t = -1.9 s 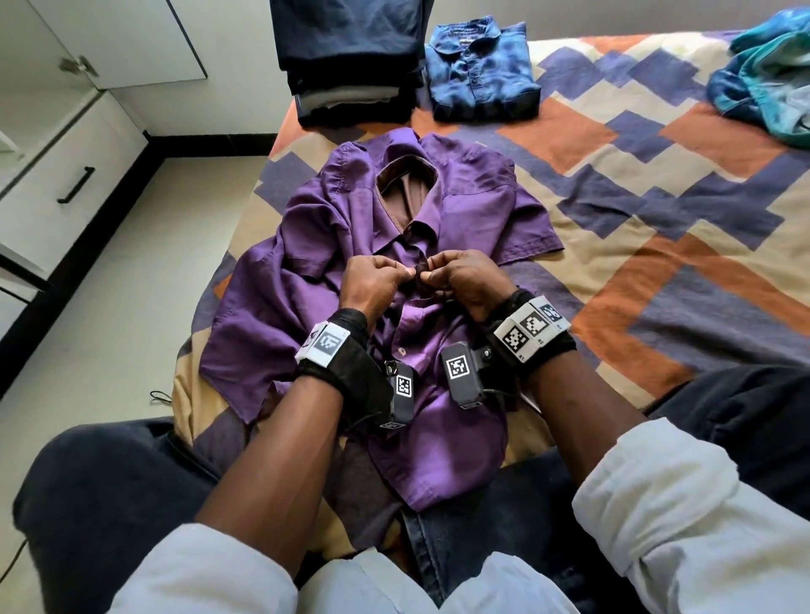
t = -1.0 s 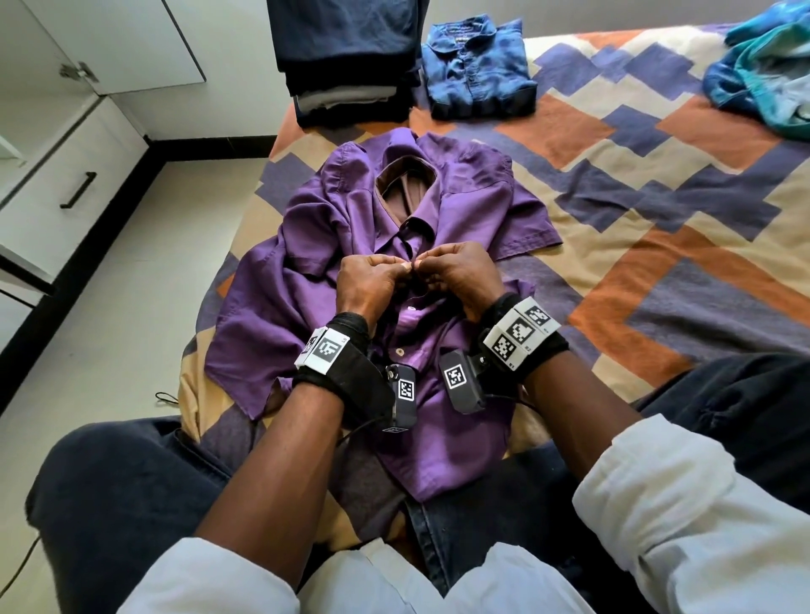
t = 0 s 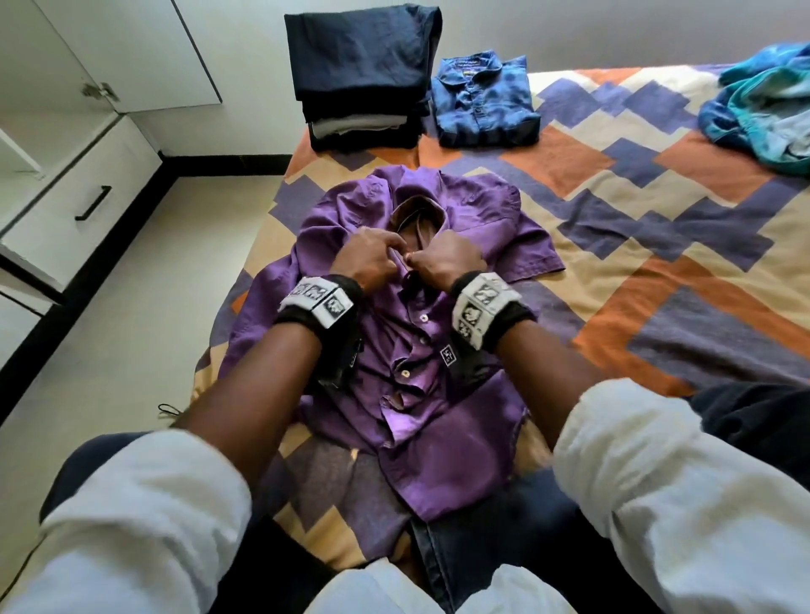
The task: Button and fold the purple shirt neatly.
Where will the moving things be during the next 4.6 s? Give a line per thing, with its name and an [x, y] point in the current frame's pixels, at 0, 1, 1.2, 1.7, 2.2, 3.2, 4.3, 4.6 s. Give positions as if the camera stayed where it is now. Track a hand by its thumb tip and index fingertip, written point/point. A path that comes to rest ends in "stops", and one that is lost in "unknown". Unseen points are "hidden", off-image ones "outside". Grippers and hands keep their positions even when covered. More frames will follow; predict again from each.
left hand: [389, 267]/[405, 259] [416, 292]/[414, 289] [415, 287]/[410, 288] [400, 291]/[405, 297] [405, 298]/[405, 299] [410, 295]/[407, 299] [289, 290]/[290, 285] [411, 267]/[428, 251]
right hand: [404, 252]/[427, 260] [422, 295]/[422, 287] [414, 301]/[412, 292] [413, 311]/[409, 302] [414, 311]/[410, 302] [419, 305]/[412, 308] [474, 284]/[471, 283] [473, 321]/[496, 316]

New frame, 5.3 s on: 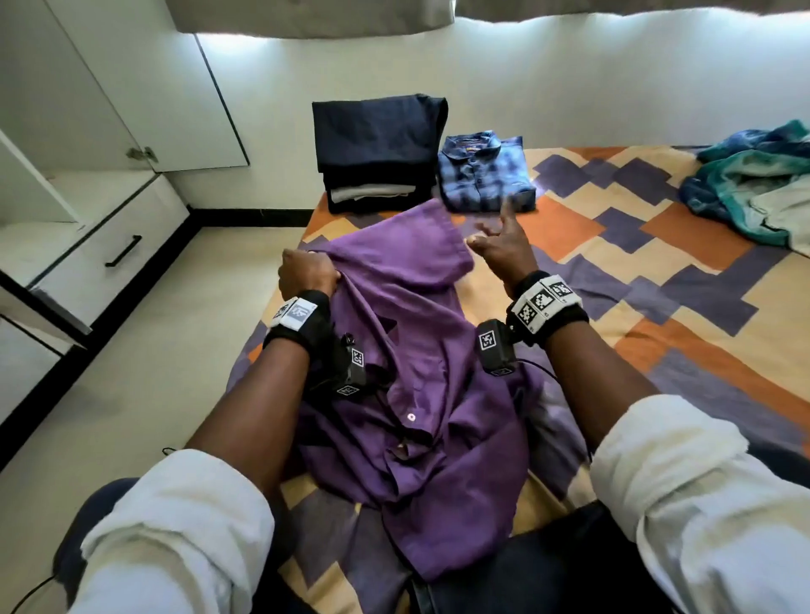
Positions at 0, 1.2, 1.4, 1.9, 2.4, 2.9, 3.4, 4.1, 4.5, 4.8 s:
purple button-up shirt: [402, 373] [397, 392] [401, 391] [404, 387] [414, 388] [424, 381] [404, 319] [395, 344] [412, 338] [405, 341]
left hand: [312, 258]/[312, 263] [397, 326]/[416, 322] [396, 337]/[418, 334] [422, 335]/[443, 329] [424, 299]/[434, 285] [437, 228]/[449, 229] [329, 211]/[337, 210] [309, 264]/[309, 263] [326, 264]/[332, 267] [328, 270]/[335, 271]
right hand: [471, 245]/[499, 205] [440, 391]/[453, 383] [469, 382]/[470, 380] [482, 323]/[478, 306] [503, 316]/[511, 312] [503, 233]/[512, 242] [511, 218]/[501, 210] [495, 312]/[497, 318] [575, 241]/[561, 257] [504, 301]/[520, 297]

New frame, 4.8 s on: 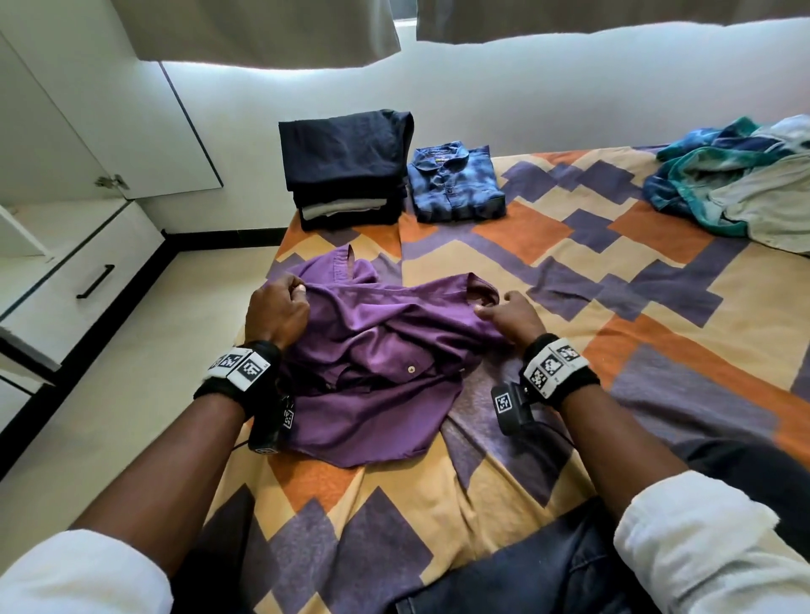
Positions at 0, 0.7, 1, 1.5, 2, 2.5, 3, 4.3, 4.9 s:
purple button-up shirt: [380, 354] [374, 359] [383, 323] [443, 196] [476, 171] [460, 168] [456, 156] [452, 207] [489, 317]
left hand: [296, 288]/[304, 289] [298, 285]/[304, 281] [327, 246]/[320, 236] [302, 62]/[260, 51] [224, 16]/[248, 12] outside outside [240, 208]/[248, 217] [346, 470]/[338, 471]
right hand: [476, 307]/[492, 302] [476, 266]/[475, 268] [551, 155]/[544, 148] outside outside outside outside [724, 183]/[722, 178] [736, 390]/[729, 391]

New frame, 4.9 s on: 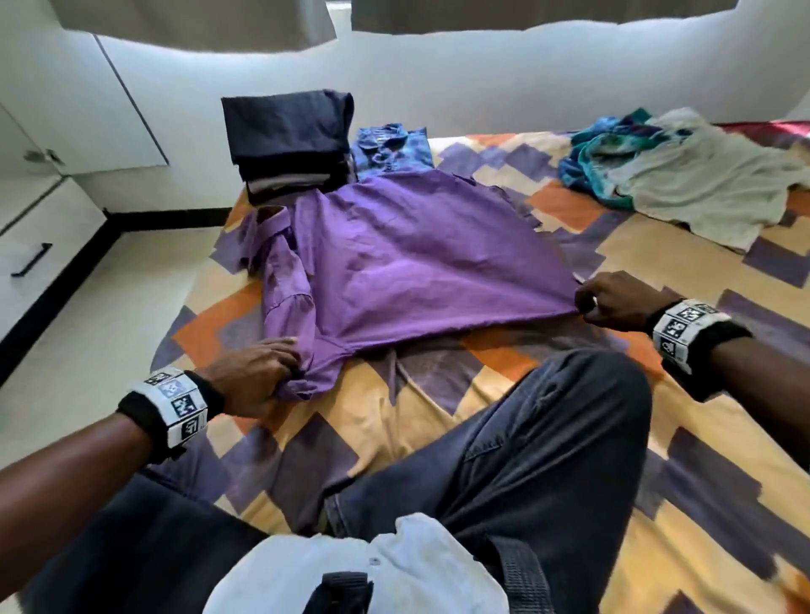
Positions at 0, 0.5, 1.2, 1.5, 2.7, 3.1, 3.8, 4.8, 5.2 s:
purple button-up shirt: [405, 266] [408, 308] [416, 314] [412, 309] [402, 299] [401, 295] [405, 300] [370, 302] [362, 312]
left hand: [286, 395]/[280, 398] [300, 488]/[266, 460] [424, 261]/[411, 252] [425, 269]/[412, 250] [436, 274]/[432, 260] [448, 346]/[440, 321] [344, 309]/[335, 299] [237, 339]/[228, 337] [182, 300]/[202, 334]
right hand: [595, 319]/[589, 320] [588, 357]/[583, 357] [508, 198]/[514, 199] [491, 203]/[503, 201] [602, 290]/[605, 286] [609, 351]/[626, 356] [507, 268]/[506, 269] [244, 248]/[251, 250] [243, 257]/[239, 259]

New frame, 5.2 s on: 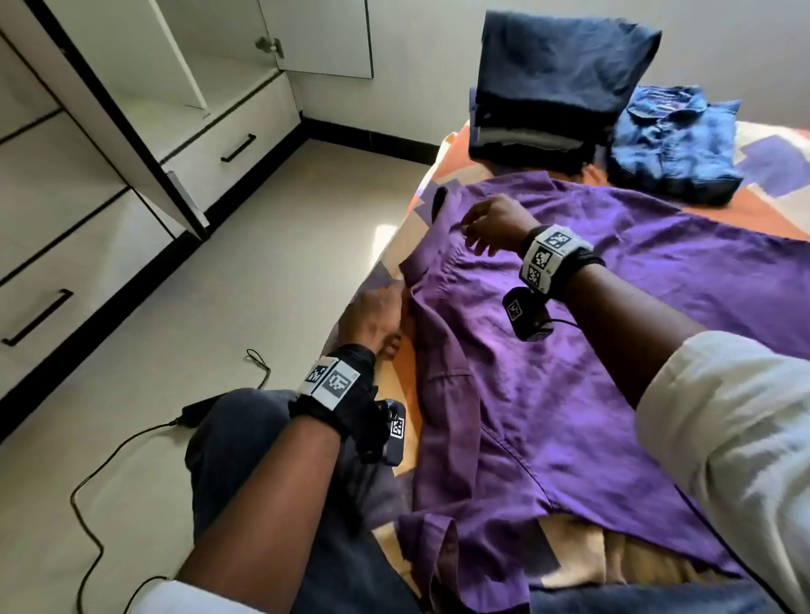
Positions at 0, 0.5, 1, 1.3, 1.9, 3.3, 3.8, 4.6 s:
purple button-up shirt: [614, 367] [597, 369] [574, 361] [592, 355] [642, 395] [603, 369] [565, 345] [568, 324]
left hand: [403, 272]/[403, 314] [398, 294]/[399, 276] [369, 296]/[362, 288] [413, 313]/[363, 301] [381, 391]/[355, 368] [463, 207]/[464, 216] [505, 171]/[481, 133] [528, 158]/[510, 150]
right hand: [469, 232]/[462, 232] [437, 202]/[434, 197] [446, 208]/[445, 207] [457, 270]/[460, 261] [452, 601]/[430, 538] [553, 245]/[548, 252] [537, 172]/[549, 185] [547, 150]/[552, 154]

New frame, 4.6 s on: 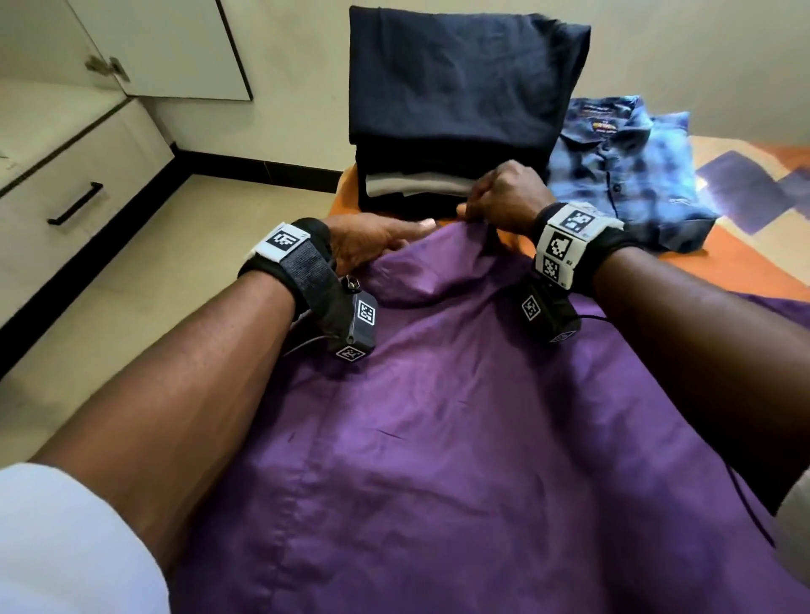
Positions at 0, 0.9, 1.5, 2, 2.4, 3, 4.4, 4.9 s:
purple button-up shirt: [532, 475] [519, 454] [532, 461] [592, 539] [614, 544] [622, 510] outside outside
left hand: [436, 227]/[410, 213] [415, 239]/[405, 216] [397, 237]/[385, 211] [531, 442]/[491, 359] [661, 444]/[621, 372] [615, 329]/[578, 283] outside outside
right hand: [463, 206]/[471, 209] [478, 216]/[492, 221] [506, 216]/[525, 179] [715, 473]/[720, 405] outside/[803, 428] outside outside unknown

